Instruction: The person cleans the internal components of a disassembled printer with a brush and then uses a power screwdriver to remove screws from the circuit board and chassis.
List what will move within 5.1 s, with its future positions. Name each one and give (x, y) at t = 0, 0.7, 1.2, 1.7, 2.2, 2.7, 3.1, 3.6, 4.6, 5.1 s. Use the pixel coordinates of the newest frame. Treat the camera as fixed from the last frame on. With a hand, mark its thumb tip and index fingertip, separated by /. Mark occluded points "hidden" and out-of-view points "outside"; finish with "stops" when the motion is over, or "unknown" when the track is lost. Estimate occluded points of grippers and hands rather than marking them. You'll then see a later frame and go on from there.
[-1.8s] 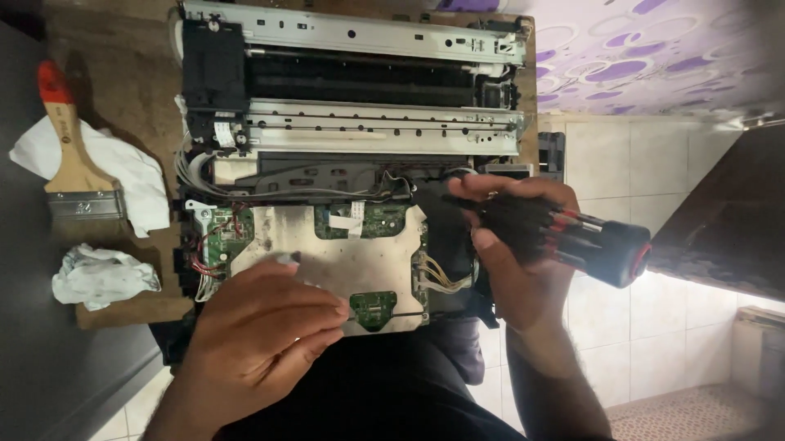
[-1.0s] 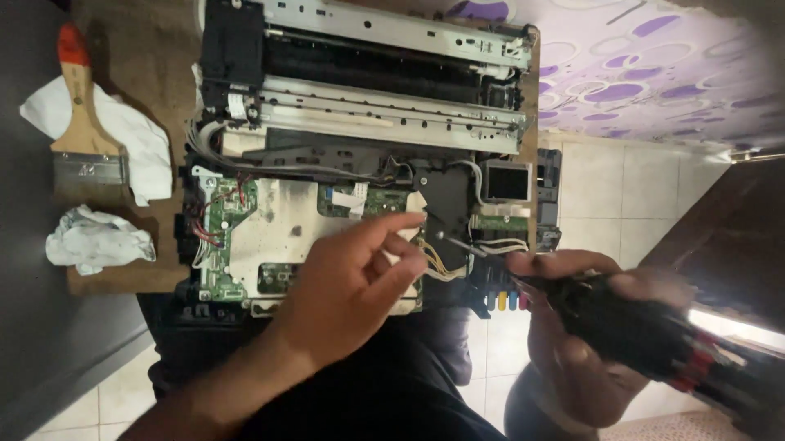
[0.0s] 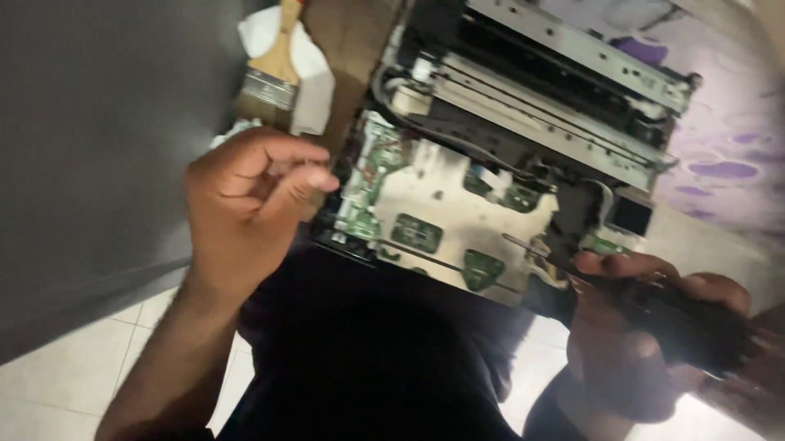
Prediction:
black and red multi-bit screwdriver: (681, 325) (572, 265) (591, 292) (596, 310) (605, 276) (529, 132) (500, 104) (487, 92) (475, 74) (511, 78)
small silver screw: hidden hidden (405, 201) (416, 210) (414, 200) (382, 150) hidden hidden hidden hidden
left hand: (334, 165)/(330, 156) (390, 186)/(364, 175) (429, 208)/(398, 198) (438, 218)/(414, 206) (428, 227)/(430, 173) (403, 198)/(402, 151) (400, 193)/(395, 153) (400, 195)/(394, 154) (434, 140)/(430, 121) (447, 136)/(421, 135)
right hand: (682, 339)/(702, 296) (499, 279)/(551, 222) (508, 299)/(564, 242) (506, 310)/(564, 253) (510, 273)/(572, 219) (441, 159)/(474, 103) (424, 134)/(446, 80) (410, 132)/(431, 78) (475, 109)/(435, 49) (462, 117)/(448, 3)

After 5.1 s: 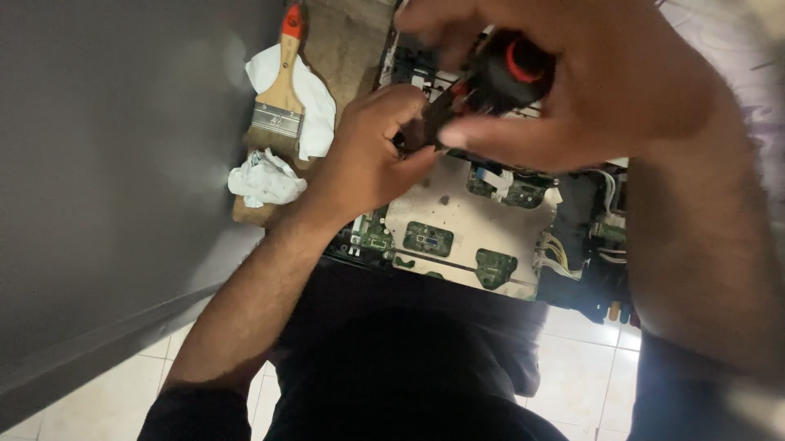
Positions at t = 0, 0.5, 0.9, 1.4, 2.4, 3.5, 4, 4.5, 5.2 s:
black and red multi-bit screwdriver: (485, 86) (433, 58) (458, 86) (452, 78) (470, 78) (454, 75) (454, 72) (469, 58) (468, 66)
left hand: (439, 143)/(415, 146) (437, 139)/(398, 136) (435, 147)/(432, 136) (444, 144)/(433, 141) (441, 160)/(443, 137) (432, 143)/(450, 130) (435, 141)/(443, 132) (437, 140)/(427, 142) (440, 142)/(437, 138)
right hand: (446, 126)/(419, 29) (446, 102)/(401, 30) (424, 153)/(427, 53) (452, 124)/(427, 64) (417, 139)/(519, 79) (460, 129)/(428, 42) (436, 121)/(459, 62) (429, 110)/(481, 49) (424, 117)/(463, 41)

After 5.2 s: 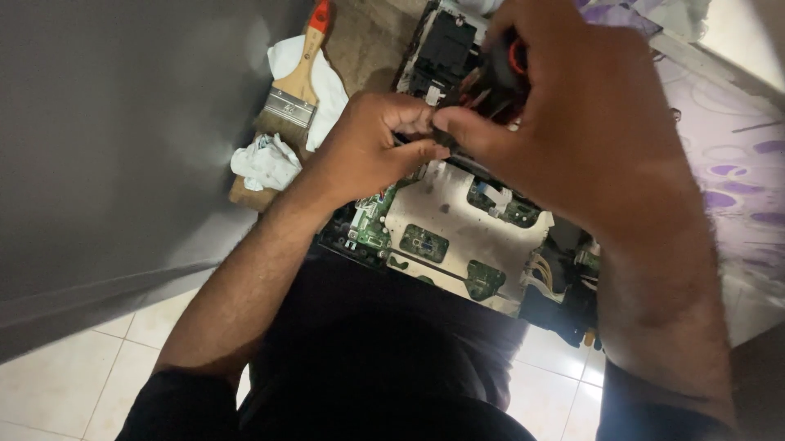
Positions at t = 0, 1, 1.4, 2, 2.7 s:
black and red multi-bit screwdriver: (493, 81) (571, 119) (754, 339) (664, 291) (764, 424)
small silver screw: hidden hidden hidden (573, 196) (592, 242)
left hand: (452, 150)/(451, 146) (484, 169)/(484, 167) (579, 228)/(594, 193) (503, 193)/(510, 171) (584, 265)/(587, 230)
right hand: (445, 123)/(492, 58) (510, 159)/(612, 52) (657, 297)/(681, 255) (602, 256)/(630, 235) (663, 362)/(696, 321)

